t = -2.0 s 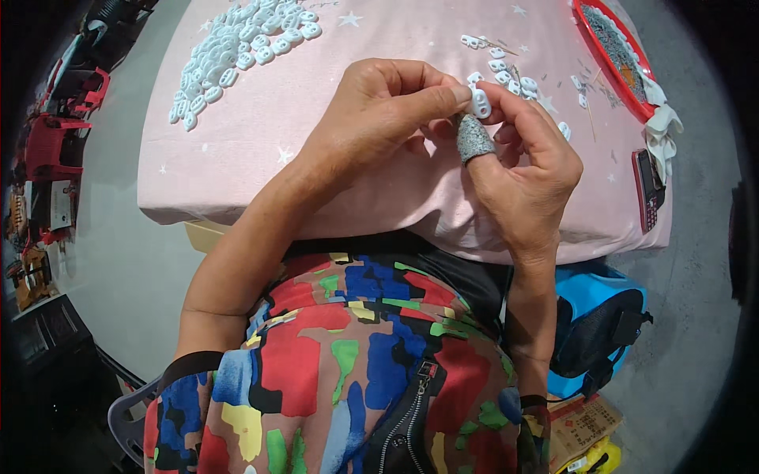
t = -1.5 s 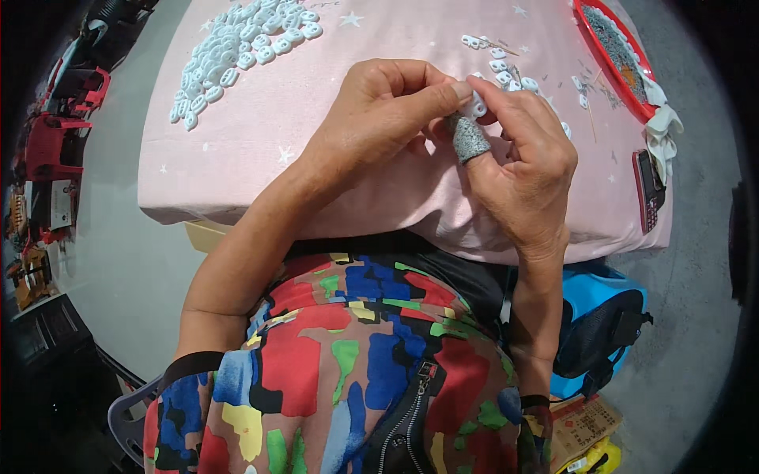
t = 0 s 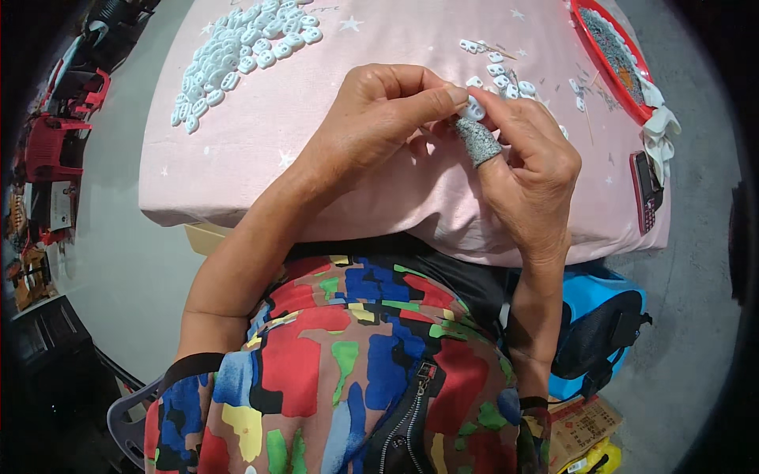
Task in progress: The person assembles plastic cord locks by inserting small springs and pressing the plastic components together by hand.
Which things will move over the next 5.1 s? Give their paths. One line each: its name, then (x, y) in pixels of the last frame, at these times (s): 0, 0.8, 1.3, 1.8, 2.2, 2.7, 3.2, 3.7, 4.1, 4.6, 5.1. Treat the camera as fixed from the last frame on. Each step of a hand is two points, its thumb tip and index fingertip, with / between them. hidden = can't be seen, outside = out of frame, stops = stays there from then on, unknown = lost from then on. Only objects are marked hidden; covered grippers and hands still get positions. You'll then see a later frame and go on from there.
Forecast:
white two-hole plastic plunger: hidden (442, 100) hidden hidden hidden (450, 163) (445, 129) (462, 129) (458, 132) (458, 136) (453, 140)
left hand: (461, 94)/(460, 111) (320, 32)/(320, 23) (440, 111)/(441, 98) (460, 114)/(463, 110) (458, 123)/(466, 112) (435, 161)/(439, 156) (437, 129)/(448, 118) (452, 128)/(458, 118) (453, 127)/(463, 118) (448, 135)/(458, 122) (446, 138)/(456, 124)
right hand: (487, 133)/(475, 89) (520, 138)/(510, 112) (513, 135)/(513, 114) (525, 132)/(524, 116) (531, 137)/(529, 110) (512, 133)/(502, 109) (501, 134)/(497, 112) (481, 148)/(476, 126) (478, 142)/(476, 129) (474, 147)/(475, 133) (470, 146)/(471, 133)

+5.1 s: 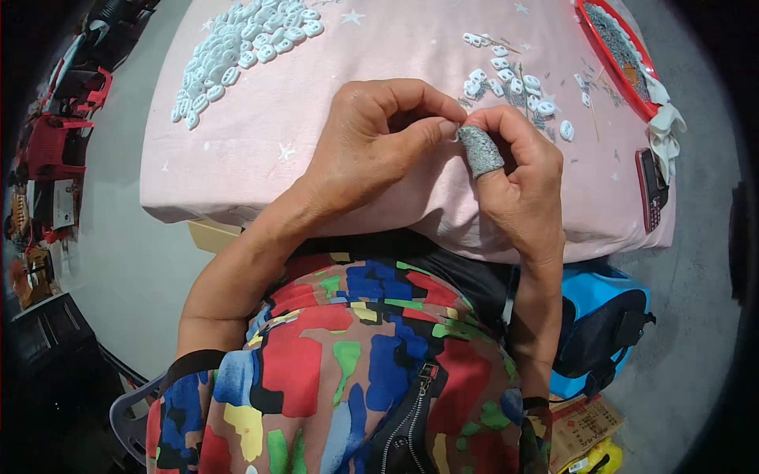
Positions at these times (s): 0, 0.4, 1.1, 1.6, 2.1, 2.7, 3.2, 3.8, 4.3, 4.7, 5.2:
white oval cord lock: (567, 130) (567, 130) (567, 130) (566, 128) (532, 102) (478, 102) (473, 107) (478, 109) (472, 109) stops
left hand: (449, 132)/(459, 118) (452, 124)/(461, 106) (450, 118)/(457, 105) (449, 117)/(454, 104) (454, 123)/(465, 110) (463, 118)/(463, 112) stops
right hand: (473, 140)/(474, 127) (476, 137)/(476, 121) (486, 134)/(483, 115) (573, 142)/(571, 113) (544, 117)/(533, 92) (486, 113)/(482, 96) (483, 118)/(473, 104) (493, 125)/(479, 100) (493, 133)/(474, 92) (487, 136)/(471, 93) (484, 141)/(477, 94)

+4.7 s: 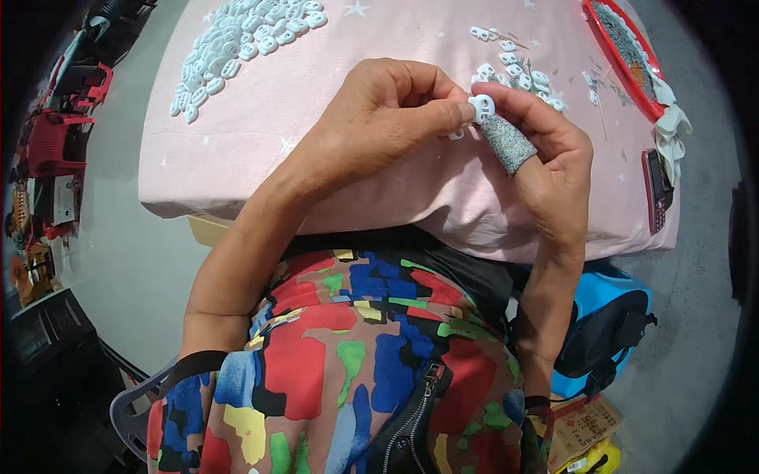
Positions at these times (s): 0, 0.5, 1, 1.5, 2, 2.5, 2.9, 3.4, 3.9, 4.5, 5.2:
white oval cord lock: (482, 108) (484, 108) (485, 113) (492, 114) (487, 115) (491, 120) (496, 128) (492, 104) (487, 114) (478, 107) (488, 125)
white two-hole plastic plunger: (457, 134) (456, 134) (460, 138) (457, 132) (458, 136) (458, 144) (461, 148) (463, 133) (462, 147) (453, 145) (448, 157)
left hand: (470, 112)/(466, 119) (473, 112)/(467, 120) (481, 116)/(477, 123) (474, 111)/(473, 112) (471, 115)/(470, 117) (473, 124)/(471, 126) (481, 132)/(474, 135) (478, 116)/(479, 117) (479, 125)/(479, 129) (481, 120)/(478, 124) (478, 135)/(480, 136)
right hand: (496, 132)/(481, 87) (493, 137)/(487, 89) (495, 136)/(486, 98) (507, 135)/(487, 114) (499, 137)/(493, 100) (483, 151)/(490, 98) (487, 143)/(491, 99) (504, 133)/(505, 81) (515, 147)/(500, 95) (511, 149)/(487, 96) (496, 149)/(498, 107)

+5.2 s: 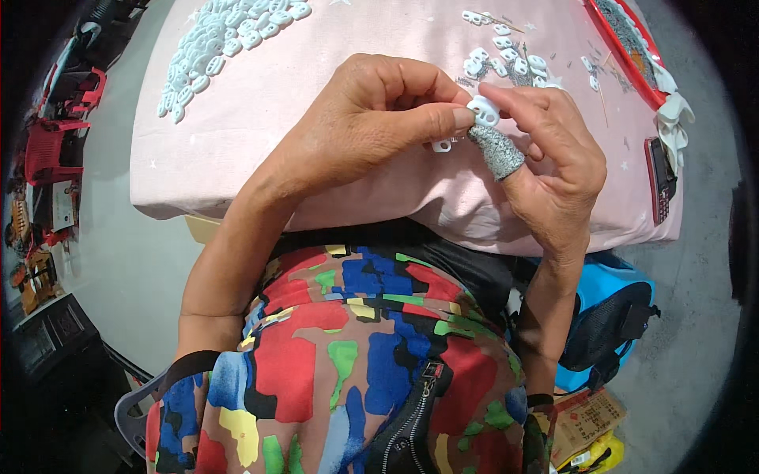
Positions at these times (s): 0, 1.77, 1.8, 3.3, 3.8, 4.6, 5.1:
white oval cord lock: (483, 111) (289, 23) stops
white oval cord lock housing: (537, 62) (537, 62) (537, 62) (537, 62) (537, 62) (551, 54) (518, 85)
white two-hole plastic plunger: (441, 146) (431, 81) (432, 82) (461, 109) (457, 106) (460, 108) (467, 105)
small metal spring: hidden (437, 67) (438, 67) (470, 98) (464, 93) (465, 99) (474, 95)
left hand: (472, 122)/(475, 123) (433, 70)/(440, 59) (430, 67)/(437, 56) (460, 105)/(467, 92) (456, 102)/(464, 90) (457, 105)/(464, 94) (459, 99)/(469, 86)
right hand: (492, 137)/(493, 93) (535, 95)/(519, 68) (530, 94)/(514, 69) (531, 122)/(519, 94) (571, 105)/(556, 74) (566, 84)/(551, 54) (530, 105)/(516, 78)

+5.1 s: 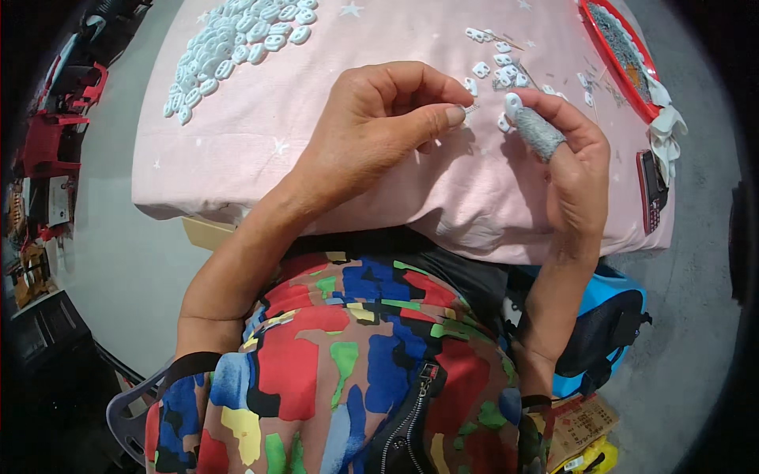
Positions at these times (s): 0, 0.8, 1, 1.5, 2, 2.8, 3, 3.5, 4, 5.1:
white oval cord lock housing: (512, 103) (491, 108) (487, 112) (493, 112) (486, 121) (473, 138) hidden hidden hidden (487, 120)
left hand: (457, 115)/(466, 102) (463, 118)/(474, 104) (466, 123)/(482, 106) (461, 120)/(470, 107) (464, 123)/(473, 114) (456, 131)/(465, 110) (455, 133)/(463, 110) (460, 125)/(464, 107) (453, 106)/(459, 96) (458, 117)/(467, 99)
right hand: (524, 120)/(511, 94) (506, 128)/(494, 101) (503, 127)/(491, 102) (511, 131)/(507, 113) (487, 136)/(484, 106) (487, 139)/(480, 121) (480, 143)/(476, 127) (488, 142)/(487, 122) (495, 159)/(475, 118) (501, 137)/(490, 100)

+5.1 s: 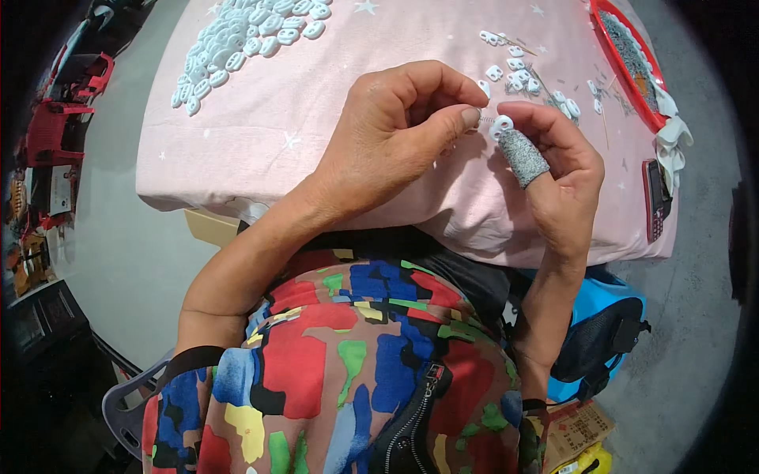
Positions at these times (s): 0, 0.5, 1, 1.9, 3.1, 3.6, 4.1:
white oval cord lock housing: (503, 124) (499, 126) (494, 121) (489, 112) (486, 99) (488, 112) (490, 114)
white two-hole plastic plunger: hidden (482, 126) (482, 123) (478, 108) (476, 102) hidden hidden
left hand: (475, 120)/(483, 102) (475, 128)/(482, 111) (476, 118)/(480, 104) (473, 107)/(472, 99) (476, 91)/(473, 100) (481, 103)/(476, 117) (480, 105)/(478, 118)
right hand: (515, 142)/(505, 104) (513, 143)/(498, 108) (512, 139)/(497, 103) (498, 118)/(490, 89) (485, 133)/(497, 83) (489, 141)/(489, 89) (489, 133)/(483, 98)

